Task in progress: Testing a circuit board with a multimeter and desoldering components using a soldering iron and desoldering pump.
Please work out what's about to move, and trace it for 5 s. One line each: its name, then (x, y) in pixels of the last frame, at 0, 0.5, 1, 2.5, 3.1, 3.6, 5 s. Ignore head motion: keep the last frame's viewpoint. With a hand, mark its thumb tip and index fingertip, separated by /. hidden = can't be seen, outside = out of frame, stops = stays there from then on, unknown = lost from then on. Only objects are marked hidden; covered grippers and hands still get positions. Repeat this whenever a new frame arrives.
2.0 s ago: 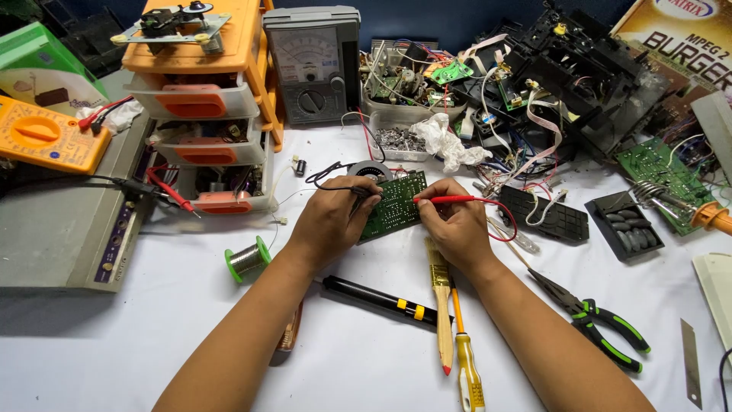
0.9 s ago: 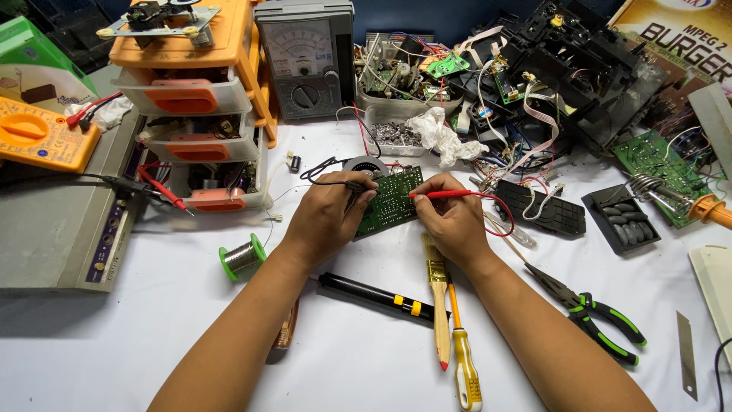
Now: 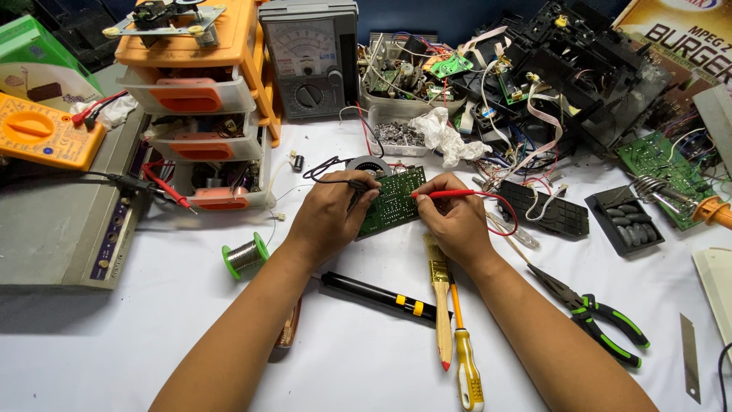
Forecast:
red multimeter probe: (447, 193) (461, 188) (457, 189) (452, 185) (452, 186) (451, 190) (450, 193)
right hand: (423, 196)/(420, 193) (432, 188)/(435, 186) (429, 190)/(430, 187) (425, 187)/(426, 185) (424, 187)/(425, 185) (423, 191)/(426, 189) (421, 198)/(421, 196)

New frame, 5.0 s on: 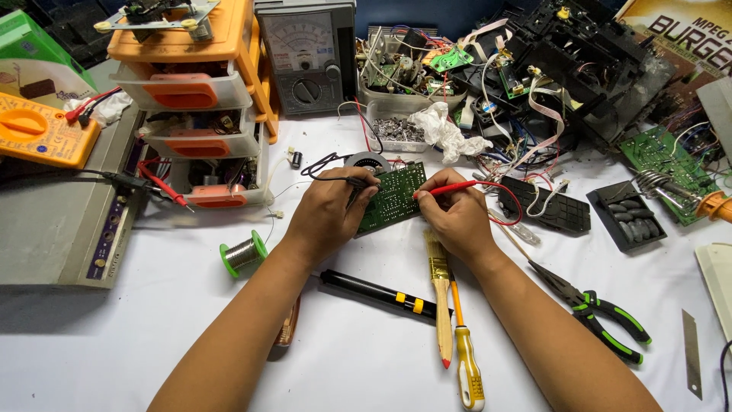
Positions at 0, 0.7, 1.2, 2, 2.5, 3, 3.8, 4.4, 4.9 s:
red multimeter probe: (450, 189) (449, 188) (449, 188) (448, 188) (455, 184) (473, 138) (259, 18) (297, 168) (299, 157)
black multimeter probe: (355, 181) (358, 187) (362, 190) (363, 189) (348, 178) (298, 149) (280, 182) (285, 185) (294, 179)
left hand: (372, 185)/(373, 180) (376, 191)/(375, 188) (378, 195)/(380, 191) (378, 195)/(380, 192) (369, 183)/(367, 179) (308, 159)/(307, 137) (291, 227)/(306, 182) (294, 213)/(299, 192) (290, 217)/(300, 188)
right hand: (421, 194)/(420, 192) (419, 194)/(420, 191) (421, 195)/(422, 193) (421, 195)/(422, 193) (431, 185)/(428, 185) (464, 158)/(468, 145) (264, 45)/(232, 18) (311, 155)/(303, 159) (314, 150)/(310, 154)

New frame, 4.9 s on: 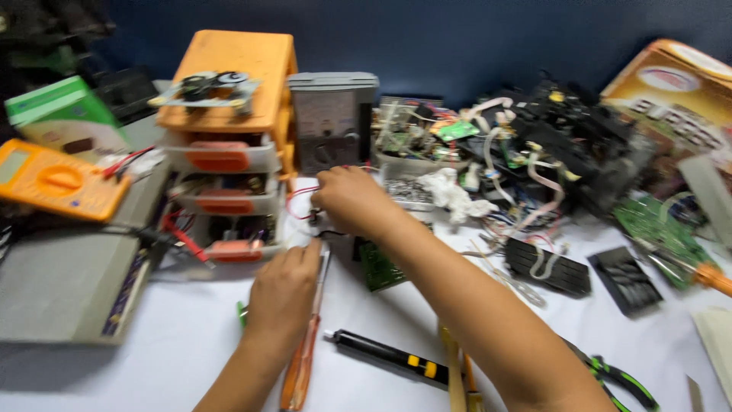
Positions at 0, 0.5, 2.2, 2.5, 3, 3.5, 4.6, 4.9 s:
black multimeter probe: (316, 239) (335, 253) (334, 263) stops
small green circuit board: (387, 263) (387, 263) (387, 263) (387, 263) (405, 255) (393, 259) stops
orange soldering iron: (709, 276) (709, 276) hidden (634, 239) (540, 250) (532, 261) (523, 269) (523, 269)
left hand: (305, 271)/(315, 243) (305, 274)/(313, 252) (298, 264)/(314, 248) (346, 289)/(348, 260) (388, 294)/(383, 235) (366, 283)/(375, 232) (309, 258)/(322, 246) (308, 257)/(323, 237)
right hand: (329, 206)/(325, 209) (602, 298)/(598, 291) unknown

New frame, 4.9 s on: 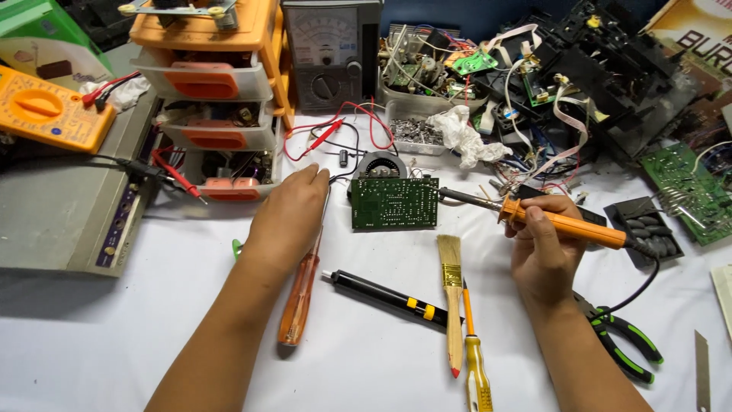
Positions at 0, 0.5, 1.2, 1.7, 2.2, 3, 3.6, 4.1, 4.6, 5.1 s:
orange soldering iron: (535, 216) (538, 216) (541, 215) (526, 220) (518, 221) (503, 220) (501, 217) stops
green spool of solder wire: (238, 248) (238, 248) (253, 260) (265, 269) stops
left hand: (307, 199)/(323, 178) (309, 195)/(310, 198) (335, 194)/(334, 194) (371, 204)/(370, 205) (365, 198)/(366, 196) (359, 202)/(359, 200) stops
right hand: (535, 209)/(532, 208) (537, 209)/(531, 206) (542, 209)/(535, 205) (525, 213)/(517, 208) (516, 214)/(506, 209) (498, 214)/(491, 209) stops

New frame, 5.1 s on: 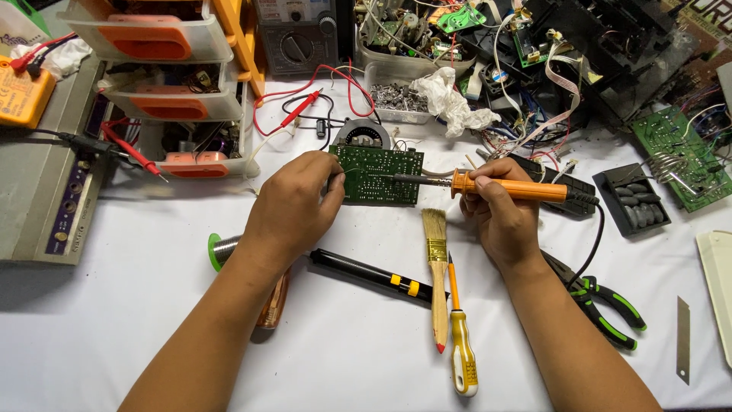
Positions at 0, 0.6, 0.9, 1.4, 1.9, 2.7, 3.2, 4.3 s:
orange soldering iron: (485, 184) (490, 185) (492, 185) (492, 185) (495, 184) (501, 183) (498, 186) (485, 189)
green spool of solder wire: (224, 251) (235, 272) stops
black and yellow desoldering pump: (374, 275) (374, 275) (382, 279) (353, 239) (338, 199) (376, 307) (384, 325) (315, 130)
wooden paintbrush: (438, 276) (438, 276) (438, 276) (379, 188) (370, 209) (389, 264) (386, 293) (380, 300)
left hand: (336, 178)/(337, 174) (343, 227)/(356, 205) (371, 300)/(381, 273) (343, 261)/(344, 238) (322, 208)/(342, 182) (352, 297)/(353, 296) (391, 341)/(379, 302) (333, 149)/(329, 117)
right hand: (481, 180)/(474, 177) (486, 178)/(479, 176) (488, 179)/(481, 175) (489, 181)/(484, 178) (493, 180)/(487, 176) (499, 178)/(494, 175) (494, 181)/(490, 179) (482, 182)/(475, 179)

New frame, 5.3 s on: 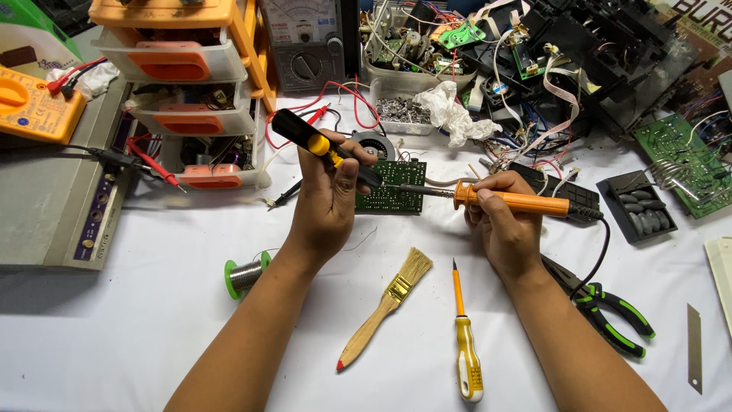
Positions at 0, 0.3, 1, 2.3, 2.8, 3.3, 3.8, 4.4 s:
black and yellow desoldering pump: (325, 150) (334, 156) (336, 163) (330, 65) (331, 54) (296, 148) (319, 168) (322, 169)
left hand: (347, 161)/(346, 142) (358, 169)/(355, 151) (363, 174)/(360, 156) (301, 45)/(336, 61) (328, 59)/(341, 47) (305, 165)/(310, 122) (344, 179)/(343, 156) (349, 180)/(347, 161)

